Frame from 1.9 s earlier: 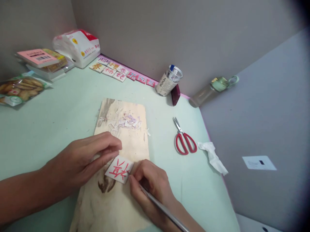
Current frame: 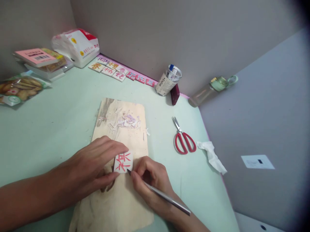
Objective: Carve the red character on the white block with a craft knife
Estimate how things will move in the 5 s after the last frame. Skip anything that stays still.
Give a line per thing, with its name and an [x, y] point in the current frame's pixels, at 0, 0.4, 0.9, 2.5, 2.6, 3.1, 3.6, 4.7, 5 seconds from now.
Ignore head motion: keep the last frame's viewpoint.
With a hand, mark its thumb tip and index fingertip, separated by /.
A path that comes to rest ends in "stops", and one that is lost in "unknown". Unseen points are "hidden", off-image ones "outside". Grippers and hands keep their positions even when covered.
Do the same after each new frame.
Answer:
white block with red character: [123, 162] [123, 162] [123, 162] [119, 172] [119, 172] [120, 174] [118, 175] [115, 169] [116, 169]
silver craft knife: [160, 193] [159, 193] [159, 197] [139, 205] [139, 205] [142, 206] [144, 208] [156, 194] [157, 193]
left hand: [115, 163]/[127, 155] [115, 165]/[127, 155] [116, 165]/[128, 156] [114, 165]/[126, 169] [112, 165]/[124, 172] [120, 159]/[119, 172] [115, 165]/[116, 175] [111, 176]/[123, 155] [113, 170]/[127, 160]
right hand: [133, 174]/[141, 184] [132, 175]/[141, 183] [131, 174]/[141, 184] [133, 173]/[127, 193] [133, 171]/[129, 193] [133, 170]/[130, 191] [132, 172]/[129, 193] [130, 172]/[139, 182] [129, 175]/[138, 182]

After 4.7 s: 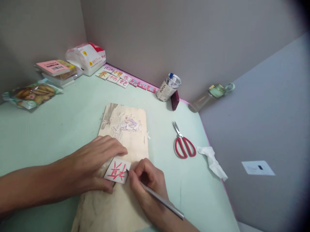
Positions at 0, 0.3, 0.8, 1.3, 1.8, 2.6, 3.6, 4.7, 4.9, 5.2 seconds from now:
white block with red character: [117, 170] [118, 169] [121, 170] [120, 168] [124, 172] stops
silver craft knife: [156, 195] [156, 194] [165, 177] [167, 176] [165, 183] [161, 188] [159, 190] [158, 193] stops
left hand: [113, 177]/[125, 157] [115, 171]/[128, 161] [119, 175]/[129, 160] [113, 180]/[130, 152] [112, 177]/[130, 155] [116, 177]/[132, 155] [117, 176]/[133, 160] [119, 175]/[131, 163] stops
right hand: [131, 173]/[140, 183] [130, 176]/[139, 183] [132, 170]/[147, 175] [138, 166]/[149, 172] [137, 168]/[147, 176] [136, 172]/[143, 180] [133, 171]/[141, 180] [132, 174]/[140, 181] [131, 175]/[139, 183] [132, 176]/[139, 184]

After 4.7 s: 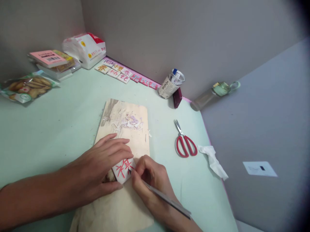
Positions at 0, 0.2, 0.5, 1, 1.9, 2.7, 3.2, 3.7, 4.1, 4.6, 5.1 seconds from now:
silver craft knife: [160, 193] [161, 194] [161, 196] [161, 199] [162, 200] [163, 200] [166, 189] [166, 185] [166, 193] [166, 195] [165, 197]
left hand: [120, 174]/[132, 162] [120, 174]/[132, 163] [119, 175]/[132, 162] [119, 176]/[132, 162] [119, 175]/[133, 160] [121, 177]/[132, 161] [122, 180]/[131, 158] [117, 172]/[131, 165] [121, 173]/[129, 166] stops
right hand: [133, 173]/[141, 181] [132, 175]/[141, 183] [133, 176]/[140, 184] [132, 179]/[142, 186] [134, 180]/[140, 188] [136, 182]/[143, 189] [139, 172]/[147, 181] [139, 170]/[147, 180] [137, 169]/[146, 180] [137, 170]/[145, 181] [134, 169]/[144, 182]

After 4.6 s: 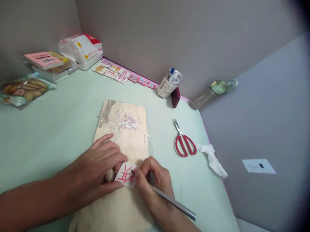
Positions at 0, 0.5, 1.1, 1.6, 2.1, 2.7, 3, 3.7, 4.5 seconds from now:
silver craft knife: [165, 196] [164, 197] [163, 200] [162, 202] [130, 183] [148, 195] [161, 202] [158, 198] [165, 188]
left hand: [119, 174]/[127, 166] [119, 174]/[126, 167] [119, 175]/[123, 169] [120, 175]/[124, 169] [124, 176]/[125, 168] [121, 172]/[131, 172] [124, 162]/[126, 172] [111, 154]/[109, 166] [110, 170]/[131, 164]
right hand: [135, 171]/[144, 182] [133, 170]/[143, 183] [133, 171]/[142, 185] [133, 172]/[141, 185] [130, 186]/[128, 203] [129, 188]/[125, 200] [135, 176]/[141, 190] [133, 178]/[139, 187] [134, 176]/[145, 182]

